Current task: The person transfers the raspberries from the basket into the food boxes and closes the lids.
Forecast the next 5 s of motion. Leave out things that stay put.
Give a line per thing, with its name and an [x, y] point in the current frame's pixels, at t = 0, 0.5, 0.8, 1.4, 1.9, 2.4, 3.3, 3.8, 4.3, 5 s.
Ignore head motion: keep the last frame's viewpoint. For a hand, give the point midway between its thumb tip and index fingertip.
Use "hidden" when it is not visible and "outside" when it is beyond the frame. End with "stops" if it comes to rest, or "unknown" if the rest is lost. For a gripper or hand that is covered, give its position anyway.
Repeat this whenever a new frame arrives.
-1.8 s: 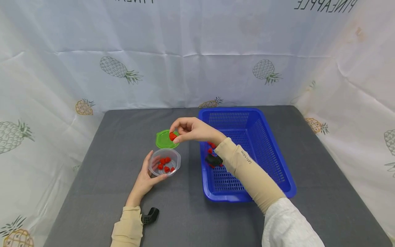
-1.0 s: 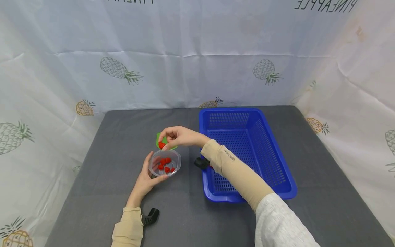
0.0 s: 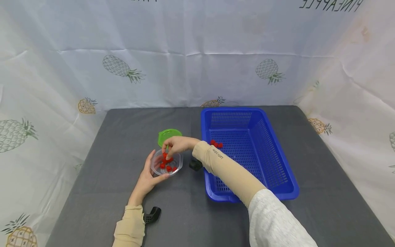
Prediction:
right hand: [163, 158] [164, 157] [164, 157] [162, 158] [158, 153] [165, 142] [210, 129] [222, 131] [221, 138] [222, 147]

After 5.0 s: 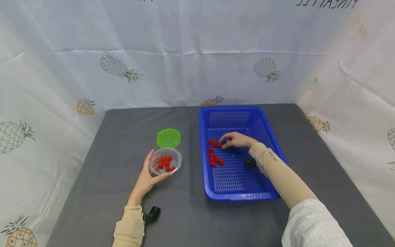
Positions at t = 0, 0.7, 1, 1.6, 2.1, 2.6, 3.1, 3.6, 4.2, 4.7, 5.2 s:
red raspberry: [219, 145] [215, 148] [215, 148] [216, 150] [217, 150] [217, 141] [217, 136] [210, 132] [194, 133] [175, 140] [169, 141]
right hand: [221, 146] [219, 149] [216, 150] [217, 150] [217, 151] [218, 143] [217, 137] [210, 134] [194, 135] [175, 141] [169, 142]

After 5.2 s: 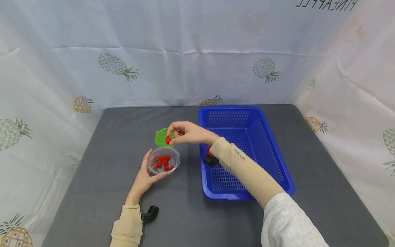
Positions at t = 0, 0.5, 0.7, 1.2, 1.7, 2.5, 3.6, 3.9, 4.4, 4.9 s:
red raspberry: [169, 140] [156, 145] [152, 147] [153, 151] [157, 154] [159, 160] stops
right hand: [168, 141] [155, 146] [151, 148] [151, 152] [156, 156] [157, 156] [152, 152] [159, 143] [176, 133] [196, 128]

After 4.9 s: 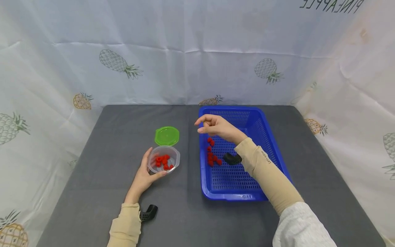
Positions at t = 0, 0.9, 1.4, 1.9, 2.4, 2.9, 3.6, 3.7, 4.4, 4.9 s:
red raspberry: [212, 143] [212, 143] [212, 143] [212, 143] [212, 144] [212, 144] [211, 138] [211, 137] [212, 130] [211, 127]
right hand: [197, 128] [213, 135] [212, 142] [213, 145] [213, 146] [211, 146] [211, 142] [211, 140] [212, 132] [210, 130]

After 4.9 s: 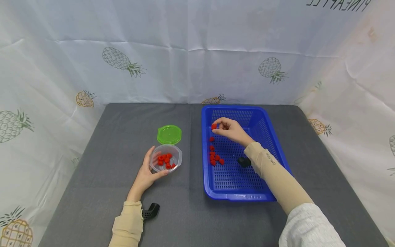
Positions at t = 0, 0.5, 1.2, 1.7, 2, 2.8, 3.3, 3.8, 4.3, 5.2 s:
red raspberry: [214, 126] [210, 127] [187, 131] [176, 138] [172, 141] [164, 134] [155, 137] [161, 150] [162, 151] [163, 158]
right hand: [213, 129] [208, 129] [186, 133] [174, 140] [171, 144] [162, 137] [153, 141] [159, 153] [161, 154] [162, 155]

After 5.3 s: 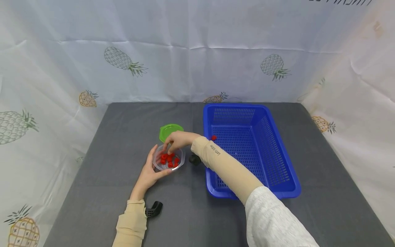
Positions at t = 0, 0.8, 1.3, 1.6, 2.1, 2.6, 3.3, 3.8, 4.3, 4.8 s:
right hand: [164, 154] [164, 152] [168, 139] [178, 132] [201, 126] [214, 127] [214, 144] stops

